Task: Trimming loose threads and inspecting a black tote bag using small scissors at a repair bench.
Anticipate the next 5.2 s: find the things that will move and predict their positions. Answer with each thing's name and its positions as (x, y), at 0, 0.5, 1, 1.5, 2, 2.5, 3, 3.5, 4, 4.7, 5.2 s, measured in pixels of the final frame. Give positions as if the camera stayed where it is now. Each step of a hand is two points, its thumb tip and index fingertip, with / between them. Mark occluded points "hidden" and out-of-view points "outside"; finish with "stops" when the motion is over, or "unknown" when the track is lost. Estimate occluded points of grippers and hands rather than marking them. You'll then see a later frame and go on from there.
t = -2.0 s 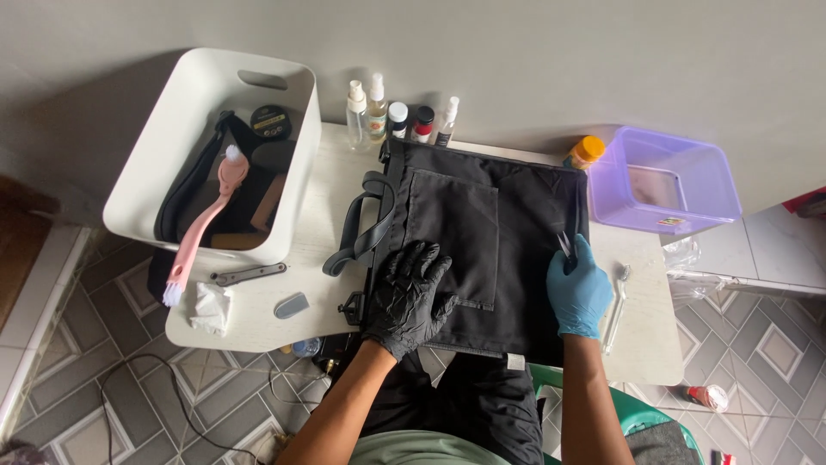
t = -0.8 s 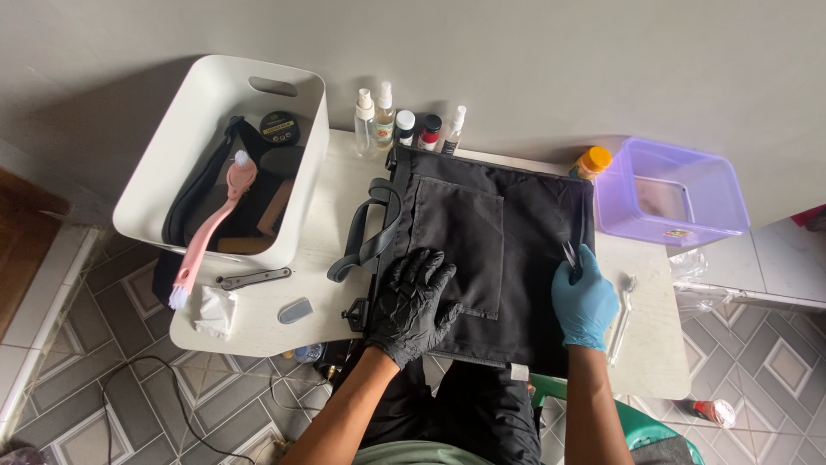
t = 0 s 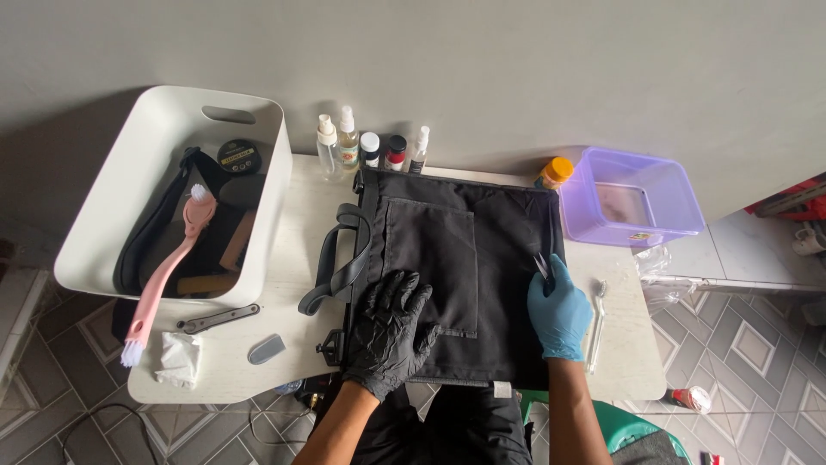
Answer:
black tote bag: (456, 278) (456, 278) (456, 278) (458, 278) (454, 270) (452, 257) (459, 255) (461, 260) stops
small thread scissors: (543, 270) (543, 270) (542, 270) (541, 269) (553, 257) (431, 176) (424, 192) (416, 190) stops
left hand: (435, 328)/(430, 284) (435, 323)/(430, 286) (399, 171)/(373, 143) (388, 174)/(371, 175) (401, 188)/(392, 182) (409, 192)/(401, 167) (415, 202)/(406, 173) (418, 201)/(413, 177) (422, 196)/(416, 179) (415, 198)/(411, 187) (417, 199)/(413, 185)
right hand: (538, 276)/(551, 259) (541, 277)/(553, 256) (536, 277)/(549, 259) (536, 278)/(548, 259) (545, 269)/(561, 259) (431, 187)/(431, 156) (423, 202)/(428, 184) (420, 201)/(424, 182) (416, 202)/(420, 183) stops

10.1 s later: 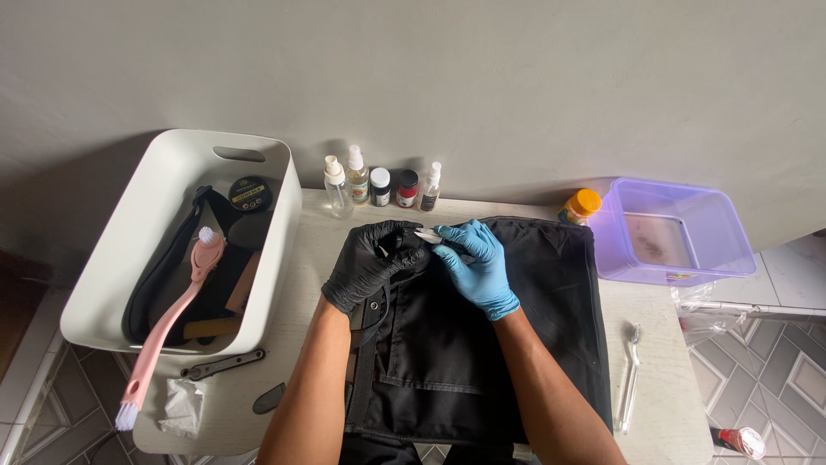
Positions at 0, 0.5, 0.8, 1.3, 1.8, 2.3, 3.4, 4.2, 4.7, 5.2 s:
left hand: (428, 250)/(426, 236) (429, 254)/(425, 240) (432, 253)/(429, 237) (433, 249)/(430, 241) (429, 254)/(426, 238) (432, 255)/(429, 237) (423, 248)/(420, 240) (411, 236)/(407, 226) (379, 220)/(396, 211) (422, 245)/(421, 231)

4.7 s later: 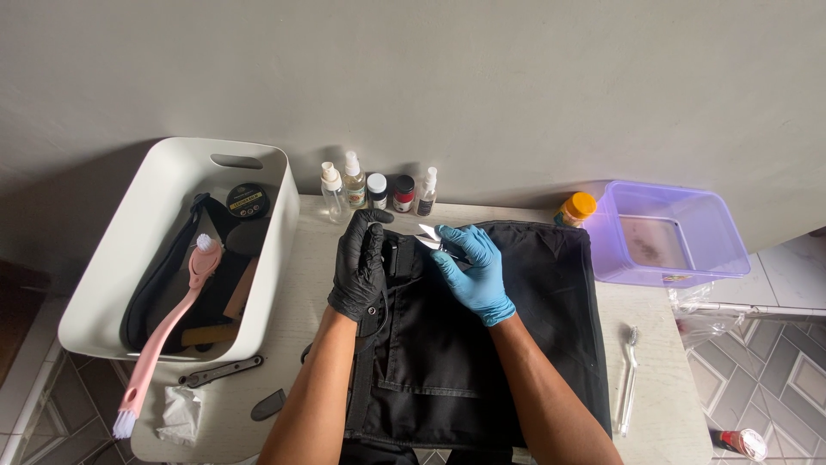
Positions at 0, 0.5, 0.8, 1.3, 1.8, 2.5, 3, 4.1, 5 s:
left hand: (375, 226)/(392, 217) (418, 250)/(417, 236) (422, 249)/(418, 244) (419, 243)/(416, 232) (416, 236)/(406, 228) (418, 246)/(418, 234) (428, 252)/(428, 241) stops

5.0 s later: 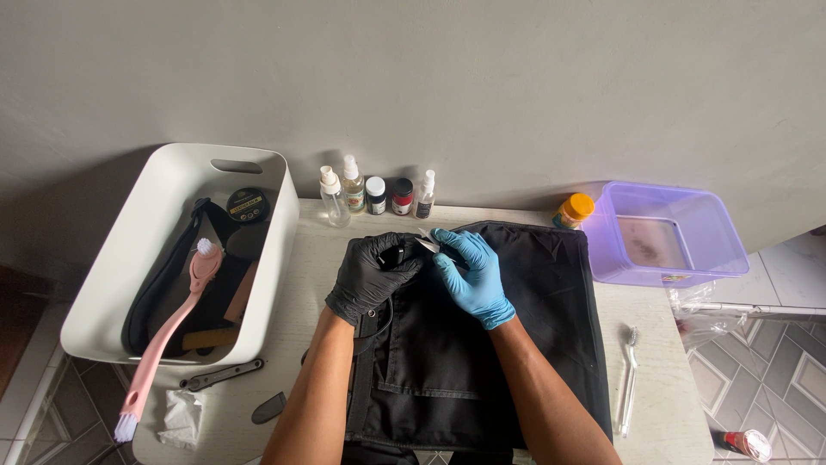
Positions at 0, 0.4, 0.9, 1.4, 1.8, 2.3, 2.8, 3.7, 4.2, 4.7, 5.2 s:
small thread scissors: (432, 243) (435, 239) (450, 232) (450, 232) (450, 234) (446, 238) (439, 235) (436, 239) (436, 240) (443, 240) (426, 247)
right hand: (435, 253)/(436, 234) (440, 249)/(438, 227) (448, 243)/(455, 217) (448, 243)/(448, 217) (446, 240)/(448, 212) (439, 244)/(443, 217) (436, 244)/(438, 224) (432, 245)/(433, 228) (428, 250)/(433, 228) (438, 248)/(444, 221) (424, 255)/(427, 239)

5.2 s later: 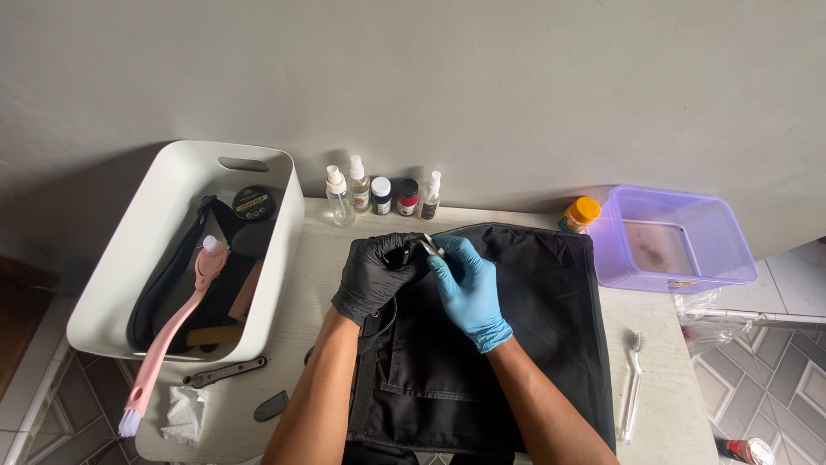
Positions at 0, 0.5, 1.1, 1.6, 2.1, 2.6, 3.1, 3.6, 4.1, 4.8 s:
small thread scissors: (431, 248) (424, 250) (443, 235) (471, 223) (484, 217) (479, 218) stops
left hand: (426, 258)/(425, 239) (419, 253)/(421, 242) (425, 255)/(425, 234) (426, 257)/(422, 233) (425, 257)/(423, 237) (425, 261)/(421, 241) (422, 261)/(418, 242) (425, 258)/(421, 240) (417, 235)/(415, 227) (394, 219)/(389, 222)
right hand: (429, 256)/(432, 240) (421, 259)/(421, 246) (437, 243)/(443, 232) (463, 229)/(471, 220) (477, 223)/(483, 217) (473, 227)/(478, 221) (475, 228)/(481, 222) (473, 229)/(476, 219) (475, 228)/(480, 229) (471, 228)/(475, 226)

